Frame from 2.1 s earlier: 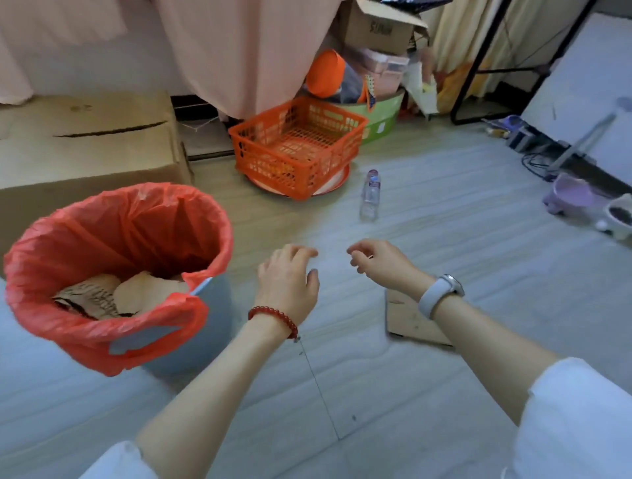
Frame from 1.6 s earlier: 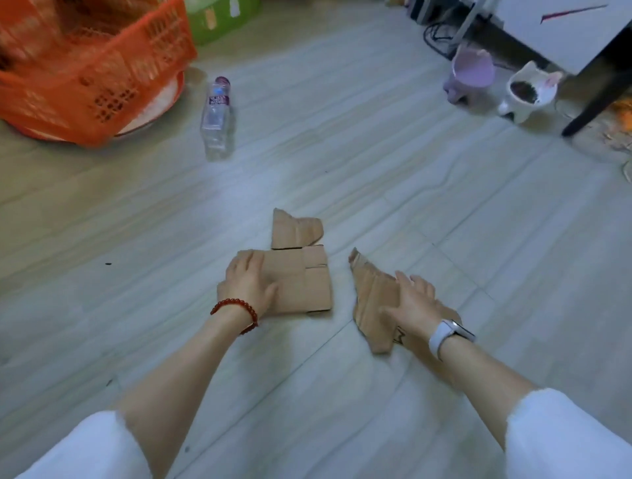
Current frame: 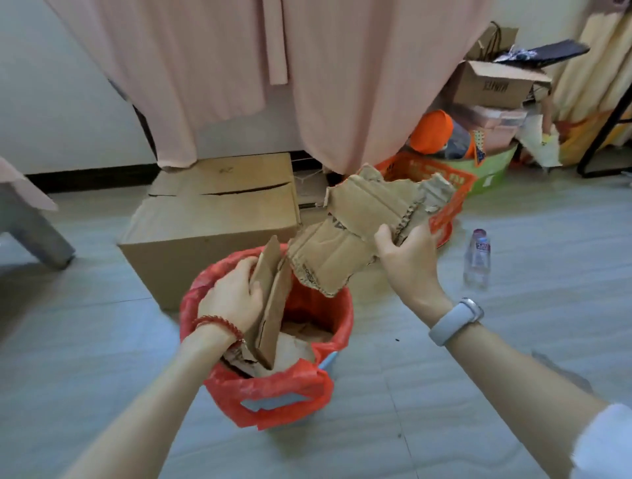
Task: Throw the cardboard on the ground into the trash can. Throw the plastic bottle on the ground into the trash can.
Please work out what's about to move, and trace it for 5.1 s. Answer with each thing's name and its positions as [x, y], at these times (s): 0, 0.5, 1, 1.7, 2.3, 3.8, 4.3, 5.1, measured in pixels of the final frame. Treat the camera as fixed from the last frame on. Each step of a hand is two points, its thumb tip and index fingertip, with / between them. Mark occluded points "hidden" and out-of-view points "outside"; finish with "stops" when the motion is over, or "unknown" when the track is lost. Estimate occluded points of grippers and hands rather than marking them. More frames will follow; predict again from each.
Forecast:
folded rectangular cardboard piece: [269, 301] [240, 329] stops
large torn cardboard piece: [360, 225] [290, 290] [280, 331] hidden hidden hidden hidden [281, 333]
small cardboard scrap: [563, 372] [563, 372] [563, 372] [549, 372] [527, 351] hidden hidden hidden
clear plastic bottle with purple cap: [477, 259] [477, 259] [477, 259] [477, 259] [477, 259] [477, 254] [468, 256] [368, 233]
left hand: [258, 269]/[258, 255] [217, 314]/[201, 289] [209, 307]/[208, 286] [469, 387]/[458, 356] [448, 387]/[439, 362] [425, 303]/[411, 282] [442, 335]/[419, 299] [328, 216]/[321, 205]
right hand: [387, 221]/[400, 236] [306, 270]/[294, 242] [280, 309]/[266, 307] [563, 387]/[558, 366] [540, 359]/[540, 359] [483, 267]/[488, 270] [467, 270]/[475, 253] [412, 225]/[410, 216]

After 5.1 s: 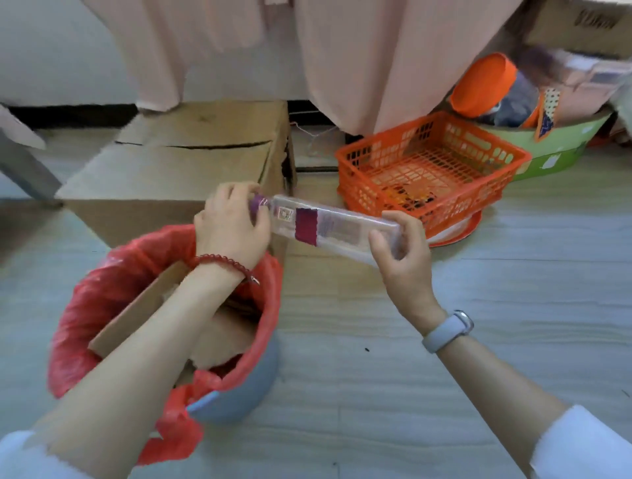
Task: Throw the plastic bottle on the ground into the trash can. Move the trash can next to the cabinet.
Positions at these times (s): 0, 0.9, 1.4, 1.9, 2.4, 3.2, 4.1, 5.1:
blue trash can with red liner: [173, 331] [173, 331] [173, 331] [173, 331] [230, 325] outside hidden hidden
clear plastic bottle with purple cap: [326, 227] [225, 326] stops
left hand: [261, 201]/[259, 183] [336, 321]/[348, 295] [363, 426]/[370, 390] [319, 243]/[317, 232] [120, 299]/[103, 264] outside unknown
right hand: [373, 230]/[380, 214] [399, 284]/[390, 273] [524, 432]/[530, 418] [362, 253]/[358, 250] [236, 256]/[233, 227] [263, 341]/[269, 324] unknown

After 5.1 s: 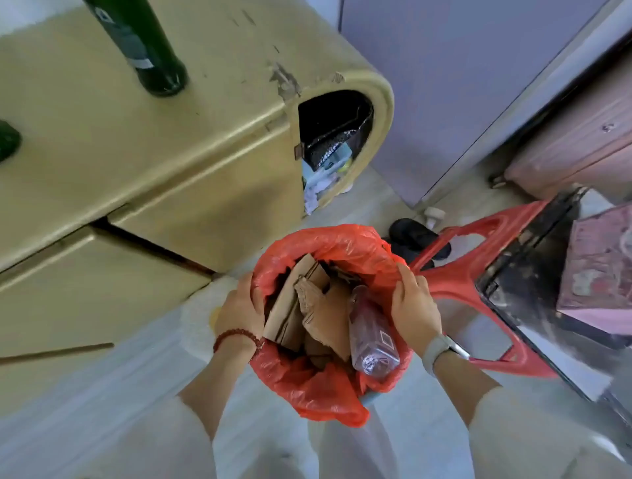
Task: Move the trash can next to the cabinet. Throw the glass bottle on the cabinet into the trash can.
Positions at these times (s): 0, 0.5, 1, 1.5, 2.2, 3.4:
blue trash can with red liner: [331, 321] [320, 270] [315, 260] stops
green glass bottle: [6, 140] [6, 140] [6, 140] [6, 140] outside [296, 247]
green glass bottle: [138, 41] [138, 41] [138, 41] [138, 41] [175, 49] [346, 251]
left hand: [257, 280]/[252, 265] [278, 253]/[272, 239] [285, 251]/[278, 232] [178, 183]/[176, 166] outside [312, 217]/[306, 210]
right hand: [397, 279]/[397, 256] [364, 251]/[363, 231] [354, 247]/[352, 235] [259, 147]/[248, 146] outside [341, 211]/[342, 201]

